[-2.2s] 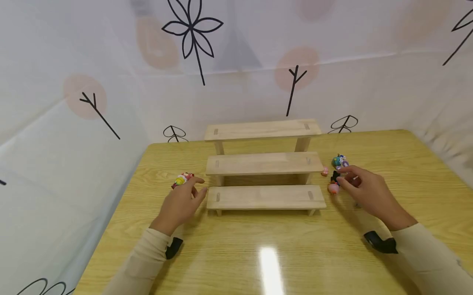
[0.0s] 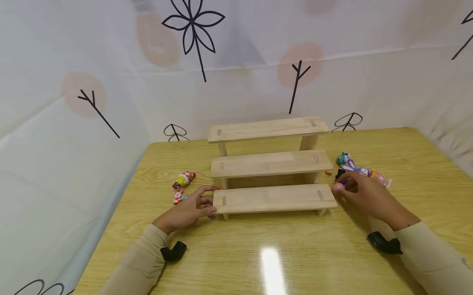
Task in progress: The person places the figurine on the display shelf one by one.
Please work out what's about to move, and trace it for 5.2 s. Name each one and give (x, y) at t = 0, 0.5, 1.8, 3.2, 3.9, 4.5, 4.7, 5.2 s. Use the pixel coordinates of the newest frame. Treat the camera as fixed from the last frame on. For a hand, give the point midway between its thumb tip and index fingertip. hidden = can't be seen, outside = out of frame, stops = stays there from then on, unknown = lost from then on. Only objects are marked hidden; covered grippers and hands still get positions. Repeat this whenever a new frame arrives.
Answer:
pink duck figurine: (339, 188) (342, 178) (326, 164) (275, 160) (249, 160) (234, 164) (231, 165) (229, 164)
right hand: (343, 187) (347, 180) (332, 167) (279, 159) (252, 159) (236, 162) (233, 162) (231, 163)

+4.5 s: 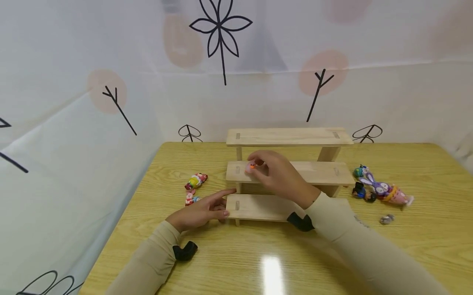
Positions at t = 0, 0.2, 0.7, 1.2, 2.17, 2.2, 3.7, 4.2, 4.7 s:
right hand: (254, 166) (251, 167) (249, 167) (248, 165) (250, 165) (250, 165) (344, 165) (371, 153) (358, 169)

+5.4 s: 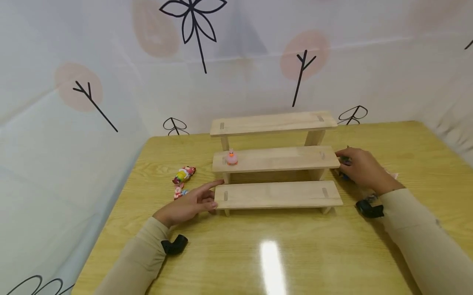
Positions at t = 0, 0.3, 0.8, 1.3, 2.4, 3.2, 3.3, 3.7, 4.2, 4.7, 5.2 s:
tiny pink pig figurine: hidden hidden hidden hidden hidden (344, 143) (345, 141) (347, 134) (318, 146) (286, 155) (269, 158)
right hand: (343, 161) (343, 162) (339, 164) (337, 166) (342, 161) (350, 141) (351, 138) (354, 132) (324, 145) (293, 157) (275, 160)

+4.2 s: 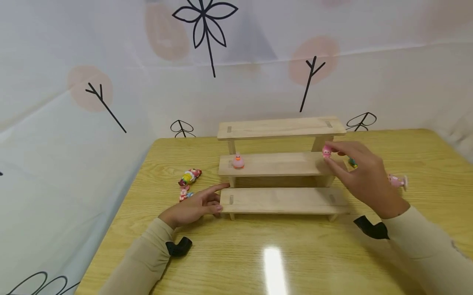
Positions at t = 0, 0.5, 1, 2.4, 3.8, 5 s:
tiny pink pig figurine: (327, 152) (294, 160) (276, 163) (253, 161) stops
right hand: (332, 151) (301, 162) (282, 165) (256, 164) (265, 168) (331, 155)

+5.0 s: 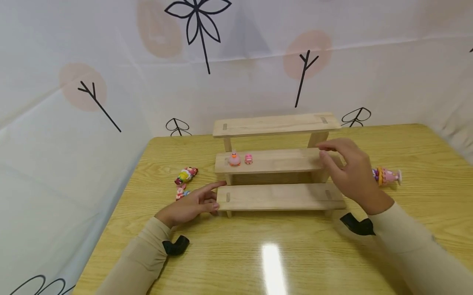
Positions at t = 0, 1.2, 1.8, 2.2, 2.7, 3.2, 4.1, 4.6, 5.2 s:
right hand: (326, 150) (363, 142) (360, 148) (356, 151) (356, 154) (359, 155) (357, 159) (356, 158) (357, 150)

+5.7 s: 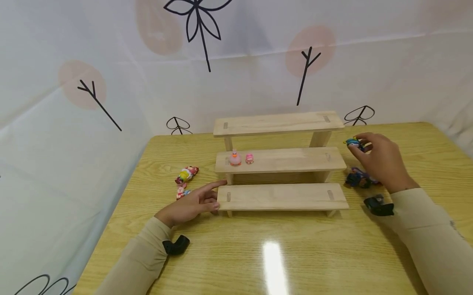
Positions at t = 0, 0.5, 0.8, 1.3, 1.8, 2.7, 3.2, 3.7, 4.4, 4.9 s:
figurine with teal horned hat: (356, 144) (356, 137) (356, 135) (357, 134) (354, 134) (328, 142) (311, 146) (290, 150) (270, 152) (266, 154)
right hand: (361, 142) (363, 134) (363, 132) (366, 130) (364, 128) (335, 140) (319, 145) (298, 150) (276, 152) (273, 154)

